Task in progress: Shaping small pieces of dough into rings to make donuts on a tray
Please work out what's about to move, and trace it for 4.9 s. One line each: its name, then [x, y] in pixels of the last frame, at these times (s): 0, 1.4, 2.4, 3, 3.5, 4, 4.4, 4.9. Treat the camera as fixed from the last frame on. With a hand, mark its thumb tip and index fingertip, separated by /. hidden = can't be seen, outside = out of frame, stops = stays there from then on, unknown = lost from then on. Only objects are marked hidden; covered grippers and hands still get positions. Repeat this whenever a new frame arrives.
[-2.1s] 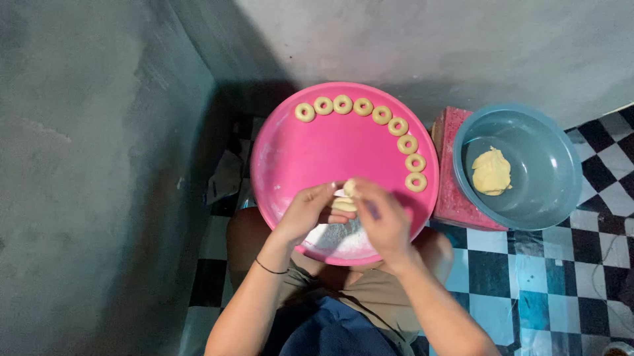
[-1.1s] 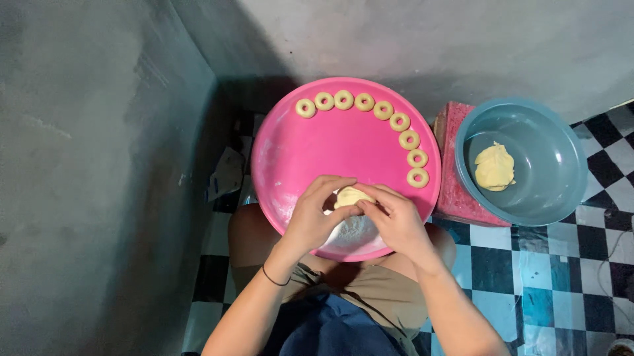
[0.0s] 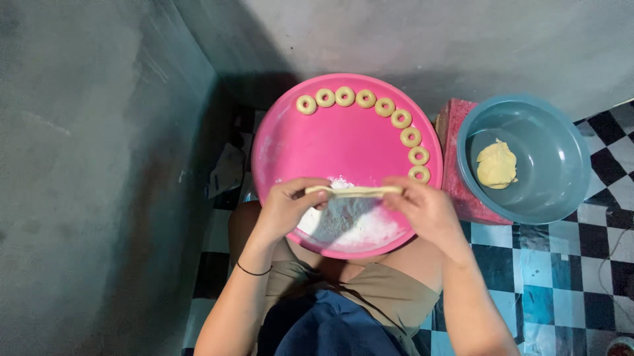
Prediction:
small piece of yellow dough: [354, 191] [351, 200] [349, 207] [348, 205] [348, 203] [352, 205] [361, 195] [349, 203]
left hand: [325, 195]/[328, 181] [352, 205]/[353, 190] [336, 211]/[339, 194] [336, 188]/[350, 188] [352, 204]/[352, 190] [342, 206]/[344, 189] [328, 195]/[335, 188] [350, 207]/[352, 186]
right hand: [388, 201]/[381, 182] [357, 206]/[357, 186] [362, 215]/[355, 203] [340, 214]/[336, 206] [351, 211]/[348, 195] [368, 211]/[364, 200] [385, 193]/[388, 180] [346, 215]/[351, 186]

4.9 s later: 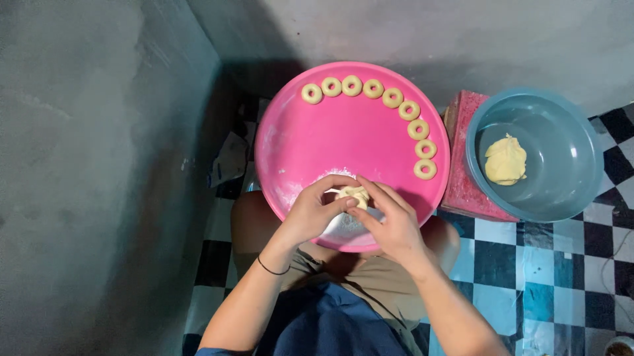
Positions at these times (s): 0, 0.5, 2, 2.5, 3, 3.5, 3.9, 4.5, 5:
small piece of yellow dough: [354, 196] [355, 196] [363, 191] [363, 199] [346, 194] [367, 193] [348, 201] [360, 194] [363, 195]
left hand: [355, 200]/[357, 179] [351, 193]/[353, 179] [340, 199]/[345, 181] [361, 192]/[365, 180] [356, 195]/[355, 178] [362, 201]/[362, 187] [325, 180]/[325, 166] [358, 198]/[361, 178] [355, 202]/[356, 184]
right hand: [350, 208]/[357, 178] [364, 207]/[364, 196] [386, 198]/[390, 173] [350, 208]/[351, 175] [351, 213]/[350, 181] [378, 196]/[376, 181] [372, 221]/[366, 211] [361, 203]/[361, 179] [374, 200]/[371, 186]

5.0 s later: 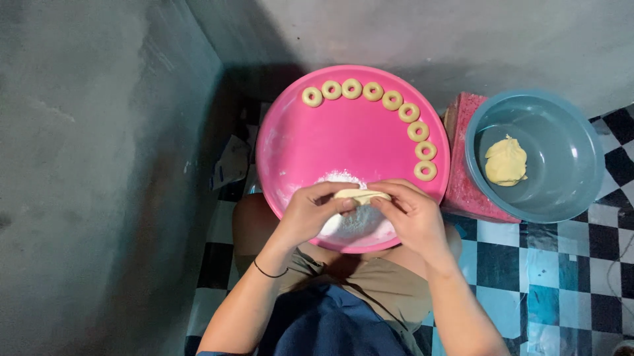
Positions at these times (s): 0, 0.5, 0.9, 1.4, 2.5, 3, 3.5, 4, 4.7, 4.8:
small piece of yellow dough: [362, 196] [349, 193] [351, 197] [346, 200] [353, 193] [356, 194] [354, 194] [353, 198] [352, 201] [367, 195]
left hand: [353, 203]/[354, 185] [328, 184]/[330, 171] [352, 195]/[354, 182] [357, 200]/[358, 188] [357, 197]/[356, 181] [355, 197]/[356, 184] [323, 186]/[327, 175] [354, 200]/[357, 182] [343, 194]/[344, 181] [346, 205]/[351, 192]
right hand: [373, 201]/[369, 187] [375, 209]/[372, 196] [354, 208]/[362, 182] [350, 213]/[349, 189] [356, 202]/[356, 184] [363, 200]/[361, 185] [381, 204]/[379, 193] [347, 210]/[354, 181] [370, 216]/[366, 203] [389, 195]/[390, 179]

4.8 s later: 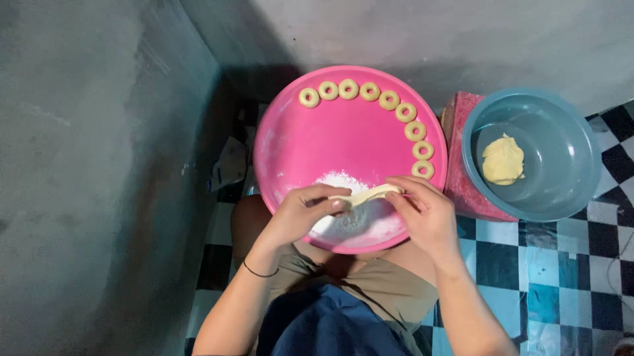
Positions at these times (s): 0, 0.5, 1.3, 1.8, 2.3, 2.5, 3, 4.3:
small piece of yellow dough: [365, 196] [351, 210] [356, 196] [354, 192] [349, 197] [350, 196] [344, 200] [348, 202]
left hand: [344, 206]/[349, 193] [353, 189]/[357, 185] [352, 203]/[352, 188] [322, 183]/[324, 173] [355, 201]/[355, 179] [356, 202]/[354, 182] [327, 186]/[325, 171] [343, 194]/[343, 179]
right hand: [387, 196]/[388, 179] [343, 218]/[345, 204] [364, 201]/[362, 186] [384, 205]/[382, 191] [345, 208]/[352, 179] [357, 206]/[353, 185] [368, 218]/[363, 203] [359, 218]/[357, 203]

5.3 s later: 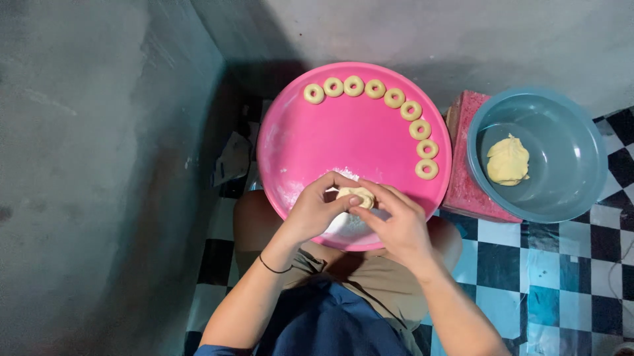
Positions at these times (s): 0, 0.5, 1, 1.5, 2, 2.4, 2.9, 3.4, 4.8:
small piece of yellow dough: [356, 197] [344, 201] [354, 206] [356, 195] [352, 197] [357, 197] [364, 196] [358, 196] [361, 182]
left hand: [357, 198]/[357, 183] [329, 180]/[331, 166] [358, 190]/[363, 183] [365, 200]/[360, 181] [335, 186]/[335, 172] [357, 185]/[362, 177] [359, 202]/[360, 188] [355, 185]/[364, 183] [345, 176]/[359, 174]
right hand: [352, 208]/[358, 181] [364, 222]/[354, 208] [346, 214]/[347, 198] [362, 208]/[360, 184] [383, 221]/[379, 206] [352, 211]/[354, 194] [377, 202]/[375, 186] [353, 202]/[360, 182] [370, 196]/[371, 180]

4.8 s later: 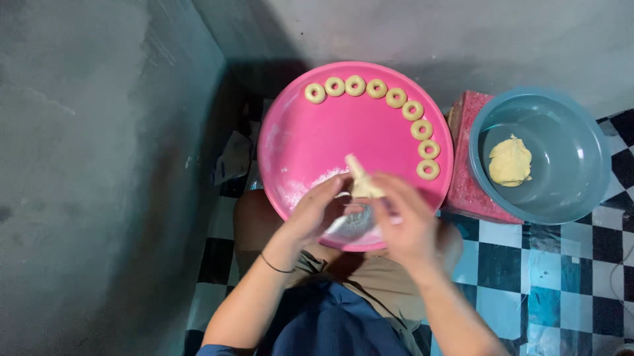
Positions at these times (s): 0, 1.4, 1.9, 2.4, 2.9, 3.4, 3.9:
small piece of yellow dough: [363, 183] hidden [397, 193] [383, 206] [382, 214] [385, 217] [370, 211]
blue plastic bottle: [255, 182] [255, 182] [255, 182] [255, 182] [250, 185] [242, 172] [247, 182]
left hand: [346, 177]/[360, 174] [328, 198]/[340, 176] [237, 169]/[241, 165] [271, 175]/[265, 164] [262, 150]/[258, 146] [259, 177]/[242, 155] [273, 187]/[270, 188]
right hand: [371, 196]/[372, 180] [323, 209]/[325, 180] [388, 185]/[384, 175] [376, 195]/[382, 188] [373, 205]/[365, 200] [387, 196]/[380, 208] [361, 205]/[359, 202]

